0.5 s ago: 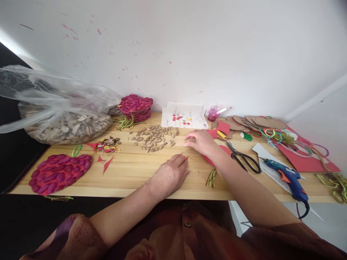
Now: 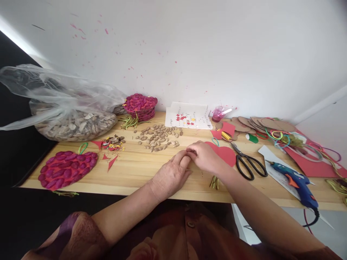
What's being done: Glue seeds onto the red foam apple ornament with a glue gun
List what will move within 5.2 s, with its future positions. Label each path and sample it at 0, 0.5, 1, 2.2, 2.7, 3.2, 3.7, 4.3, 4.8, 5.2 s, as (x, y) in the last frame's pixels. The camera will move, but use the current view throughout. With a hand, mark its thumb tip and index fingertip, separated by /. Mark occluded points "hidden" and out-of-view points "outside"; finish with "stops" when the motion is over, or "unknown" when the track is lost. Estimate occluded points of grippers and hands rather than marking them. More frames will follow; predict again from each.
red foam apple ornament: (223, 155) (223, 155) (223, 155) (223, 155) (223, 155) (223, 155) (217, 155) (212, 160) stops
bunch of red foam scraps: (190, 160) (191, 162) (164, 162) (120, 150) (116, 149) (112, 147) (108, 146) stops
left hand: (189, 170)/(192, 160) (196, 177)/(193, 155) (195, 186)/(194, 160) (123, 141)/(122, 137) (122, 144)/(123, 142) (128, 131)/(133, 131) (190, 166)/(197, 166) (194, 154)/(205, 154) (194, 165)/(207, 163) (191, 161)/(205, 158)
right hand: (185, 152)/(186, 152) (179, 140)/(181, 137) (176, 137)/(178, 133) (178, 136)/(180, 133) (187, 139)/(191, 143) (211, 144)/(215, 147) (221, 153)/(221, 151) (226, 160)/(226, 161) (220, 170)/(215, 161) (226, 174)/(220, 167)

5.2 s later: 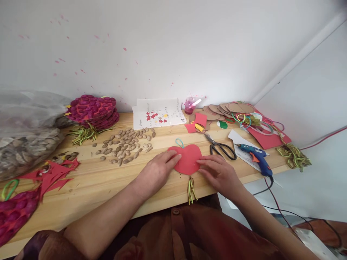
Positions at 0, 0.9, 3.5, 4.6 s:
left hand: (167, 164)/(181, 157) (185, 174)/(185, 165) (123, 162)/(122, 162) (188, 168)/(189, 169)
right hand: (202, 168)/(196, 163) (185, 167)/(187, 171) unknown

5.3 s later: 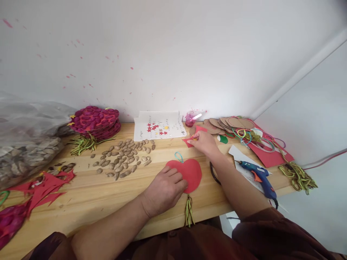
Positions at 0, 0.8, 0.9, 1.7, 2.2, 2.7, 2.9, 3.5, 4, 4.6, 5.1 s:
red foam apple ornament: (187, 175) (187, 175) (187, 175) (187, 175) (187, 175) (185, 171) (186, 172) (184, 176) (178, 171) (170, 170) (170, 170)
small red foam offcut: (188, 142) (189, 143) (189, 143) (199, 133) (208, 126) stops
square red foam piece: (201, 130) hidden hidden (201, 131) (213, 125) stops
black-handled scissors: (214, 172) (214, 172) (214, 172) (214, 172) (214, 172) (218, 165) (218, 167) stops
left hand: (184, 186)/(184, 188) (184, 186)/(185, 188) (185, 185)/(185, 188) (184, 186)/(185, 188) (184, 185)/(185, 188) (191, 200)/(193, 195) (189, 200)/(193, 195) (175, 201)/(184, 196) (170, 195)/(173, 194) (159, 179)/(151, 184) (137, 146)/(138, 145)
right hand: (191, 139)/(192, 135) (186, 140)/(186, 136) (188, 138)/(189, 134) (200, 131)/(202, 127) (215, 123)/(218, 119) (221, 169)/(221, 165) (221, 173)/(222, 165) (222, 174)/(220, 166) (193, 182)/(195, 171) (188, 177)/(188, 167) (215, 175)/(215, 170)

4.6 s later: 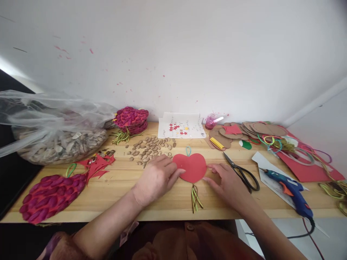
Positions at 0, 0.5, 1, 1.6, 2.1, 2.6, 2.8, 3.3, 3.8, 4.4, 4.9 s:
blue glue gun: (290, 186) (290, 186) (290, 186) (297, 188) (253, 172) (219, 137) (214, 142) (217, 144) stops
left hand: (182, 171)/(174, 175) (163, 141)/(164, 141) (167, 148)/(168, 148) (169, 150)/(170, 151) (167, 150)/(169, 152) (156, 144)/(158, 145) (152, 139)/(149, 144) (143, 139)/(144, 140) (146, 140)/(147, 141) (155, 140)/(156, 141) (145, 135)/(148, 133)
right hand: (207, 176)/(207, 167) (236, 178)/(236, 174) (303, 183)/(299, 189) (297, 195)/(304, 201) (255, 188)/(264, 194) (214, 145)/(209, 145) (207, 147)/(205, 147) (207, 150)/(207, 151) stops

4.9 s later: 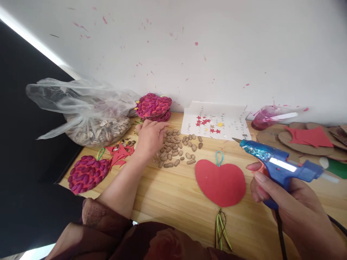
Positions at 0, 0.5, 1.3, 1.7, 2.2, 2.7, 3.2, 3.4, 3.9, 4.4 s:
blue glue gun: (278, 166) (277, 164) (270, 163) (271, 165) (270, 164) (270, 163) (268, 164) (269, 163) (267, 165) (260, 165)
left hand: (165, 130)/(169, 127) (171, 127)/(175, 130) (175, 137)/(176, 139) (176, 136)/(178, 139) (171, 135)/(176, 134) (177, 138)/(181, 136) (178, 132)/(177, 134) (182, 136)/(182, 141) (206, 200)/(208, 191) (202, 193)/(206, 188)
right hand: (253, 171)/(250, 172) (255, 172)/(252, 172) (250, 168)/(248, 172) (253, 168)/(249, 171) (252, 168)/(247, 171) (251, 168)/(248, 172) (249, 169)/(248, 173) (252, 170)/(248, 173) (249, 170)/(247, 171) (245, 174)/(244, 175)

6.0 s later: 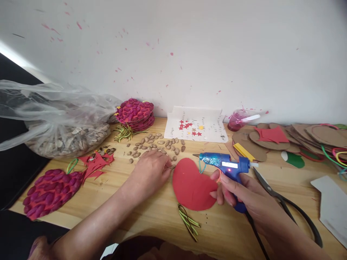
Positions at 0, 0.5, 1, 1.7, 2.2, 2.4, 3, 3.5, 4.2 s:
blue glue gun: (229, 166) (244, 164) (258, 171) (249, 176) (248, 176) (248, 173) (250, 172) (251, 172) (248, 172)
tan seed: hidden (172, 171) (193, 148) (193, 151) (193, 154) (191, 167) (189, 188) (189, 186) (188, 182)
left hand: (167, 167)/(168, 170) (168, 173)/(169, 173) (193, 152)/(187, 156) (194, 155)/(189, 159) (193, 158)/(190, 158) (191, 170)/(188, 170) (184, 172)/(180, 175) (191, 186)/(193, 190) (185, 180)/(183, 181)
right hand: (221, 171)/(214, 178) (234, 167)/(224, 172) (259, 179)/(227, 178) (238, 182)/(228, 188) (238, 182)/(227, 184) (239, 180)/(226, 181) (239, 178)/(227, 182) stops

